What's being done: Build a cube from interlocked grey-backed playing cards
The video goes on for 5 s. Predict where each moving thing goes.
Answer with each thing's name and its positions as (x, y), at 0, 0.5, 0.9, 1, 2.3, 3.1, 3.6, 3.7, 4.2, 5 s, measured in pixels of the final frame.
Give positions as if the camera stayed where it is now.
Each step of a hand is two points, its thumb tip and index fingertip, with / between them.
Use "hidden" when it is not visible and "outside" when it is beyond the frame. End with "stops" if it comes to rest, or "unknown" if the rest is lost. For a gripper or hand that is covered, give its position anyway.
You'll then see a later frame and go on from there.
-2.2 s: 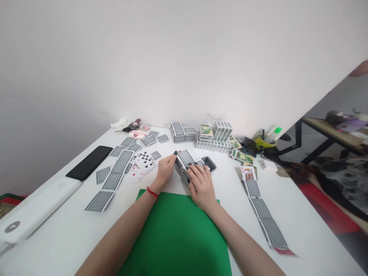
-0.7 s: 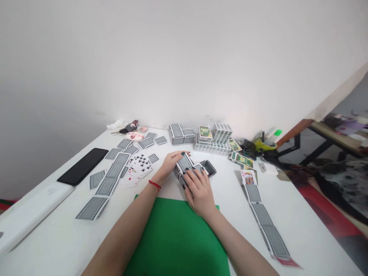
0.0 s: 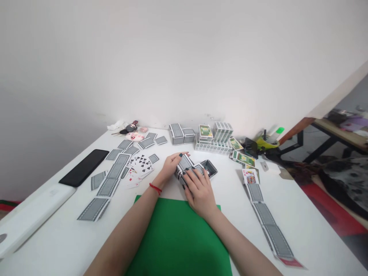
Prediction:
interlocked grey-backed card structure: (194, 169) (195, 167) (195, 165) (195, 165) (195, 163) (195, 163) (195, 163) (196, 163) (195, 162) (184, 161)
left hand: (183, 156)/(188, 155) (180, 158)/(185, 153) (186, 180)/(191, 171) (186, 179)/(192, 171) (186, 180)/(191, 172) (186, 181)/(190, 170) (186, 178)/(191, 171) (186, 178)/(191, 172) (184, 178)/(188, 170) (185, 177)/(187, 170)
right hand: (187, 188)/(182, 176) (195, 181)/(188, 175) (201, 177)/(197, 168) (201, 177)/(197, 168) (195, 177)/(190, 176) (193, 180)/(189, 172) (195, 177)/(190, 175) (195, 177)/(189, 175) (192, 179)/(186, 176) (196, 178)/(191, 169)

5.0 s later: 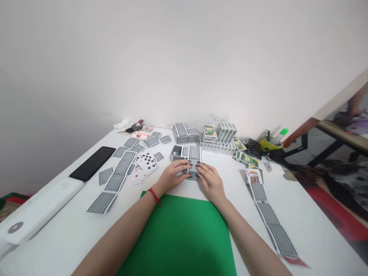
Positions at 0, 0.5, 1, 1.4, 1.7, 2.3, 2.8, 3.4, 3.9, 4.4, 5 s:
interlocked grey-backed card structure: (189, 159) (189, 158) (189, 158) (189, 158) (189, 158) (191, 159) (194, 161) (193, 182) (203, 196) (200, 201) (202, 204)
left hand: (189, 175)/(192, 168) (189, 175)/(192, 171) (189, 175)/(191, 173) (190, 175)/(191, 170) (190, 174)/(191, 173) (190, 175)/(188, 166) (184, 165)/(186, 161) (190, 174)/(199, 154) (202, 192)/(209, 162) (199, 182)/(210, 166) (197, 182)/(210, 165)
right hand: (200, 176)/(195, 167) (200, 177)/(195, 171) (200, 176)/(195, 177) (199, 177)/(195, 171) (200, 175)/(196, 175) (190, 180)/(208, 160) (197, 176)/(212, 160) (215, 171)/(215, 156) (214, 173)/(208, 161) (212, 174)/(206, 165) (212, 173)/(208, 165)

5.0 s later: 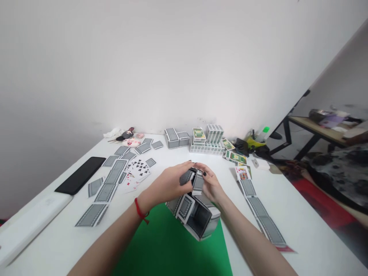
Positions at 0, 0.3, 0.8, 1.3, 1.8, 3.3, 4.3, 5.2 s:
interlocked grey-backed card structure: (194, 205) (195, 204) (195, 205) (196, 203) (197, 204) (194, 202) (204, 206) (200, 195)
left hand: (188, 183)/(199, 165) (188, 180)/(195, 166) (187, 182)/(195, 166) (187, 180)/(194, 166) (187, 182)/(197, 165) (186, 174)/(192, 169) (183, 179)/(193, 179) (190, 183)/(193, 164)
right hand: (202, 174)/(198, 166) (203, 173)/(199, 167) (202, 177)/(198, 169) (202, 175)/(200, 170) (204, 175)/(201, 170) (198, 179)/(194, 164) (198, 173)/(185, 171) (204, 176)/(200, 161)

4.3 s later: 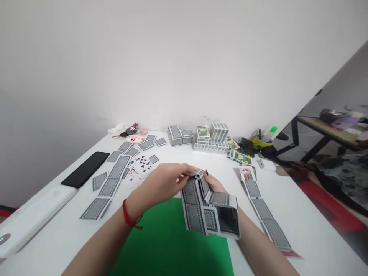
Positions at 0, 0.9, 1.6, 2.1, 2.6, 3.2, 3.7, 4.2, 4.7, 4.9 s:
interlocked grey-backed card structure: (207, 205) (203, 194) (199, 188) (197, 189) (194, 190) (195, 191) (200, 187) (204, 191) stops
folded grey-backed playing card: hidden hidden hidden hidden (184, 168) (182, 168) (183, 165) (187, 167) (184, 178) (186, 178)
left hand: (187, 177)/(197, 177) (193, 182)/(197, 162) (188, 176)/(192, 158) (185, 175)/(189, 158) (181, 175)/(182, 159) (178, 172)/(177, 160) (184, 169)/(180, 155) (184, 174)/(200, 162) (178, 182)/(197, 175) (181, 178)/(196, 174)
right hand: (202, 171)/(188, 169) (208, 175)/(204, 160) (203, 177)/(204, 166) (204, 172)/(203, 168) (201, 174)/(201, 170) (202, 174)/(202, 171) (212, 167)/(210, 164) (214, 162)/(208, 163) (215, 160)/(208, 161) (217, 159)/(209, 161)

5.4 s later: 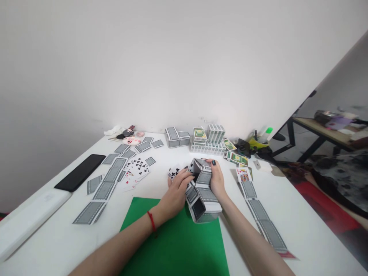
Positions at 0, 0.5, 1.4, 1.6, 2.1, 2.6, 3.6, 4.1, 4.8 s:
interlocked grey-backed card structure: (202, 192) (208, 198) (206, 186) stops
left hand: (183, 191)/(195, 179) (180, 170)/(190, 169) (188, 163)/(189, 161) (188, 163)/(190, 162) (187, 164)/(189, 163) (187, 166)/(188, 165) (191, 167)/(196, 162) (188, 165)/(190, 164) (186, 164)/(191, 168)
right hand: (213, 161)/(206, 163) (210, 162)/(199, 167) (198, 152)/(189, 161) (199, 152)/(191, 161) (197, 154)/(189, 162) (196, 154)/(188, 163) (197, 153)/(189, 162) (196, 153)/(188, 163) (195, 155)/(188, 165)

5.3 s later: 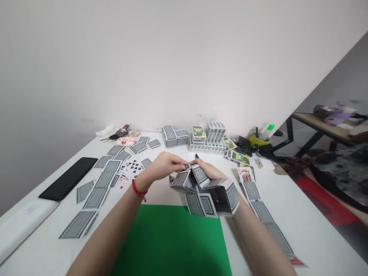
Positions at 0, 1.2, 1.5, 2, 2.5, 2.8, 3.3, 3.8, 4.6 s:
interlocked grey-backed card structure: (209, 192) (208, 191) (208, 192) (206, 193) (207, 194) (209, 191) (211, 188) (213, 184) (216, 178)
folded grey-backed playing card: (181, 180) (183, 177) (183, 178) (181, 181) (183, 178) (189, 169) (195, 167) (201, 167) (190, 174)
left hand: (185, 168)/(190, 167) (186, 165)/(188, 168) (187, 167)/(193, 167) (186, 168)/(189, 166) (188, 165)/(193, 165) (189, 180)/(196, 163) (196, 182)/(198, 155) (198, 175)/(199, 149) (190, 160)/(198, 164)
right hand: (194, 157)/(185, 167) (194, 155)/(185, 165) (195, 154)/(186, 165) (194, 156)/(185, 164) (195, 157)/(186, 162) (203, 153)/(193, 158) (209, 151)/(199, 152) (214, 150)/(206, 146) (215, 151)/(213, 143)

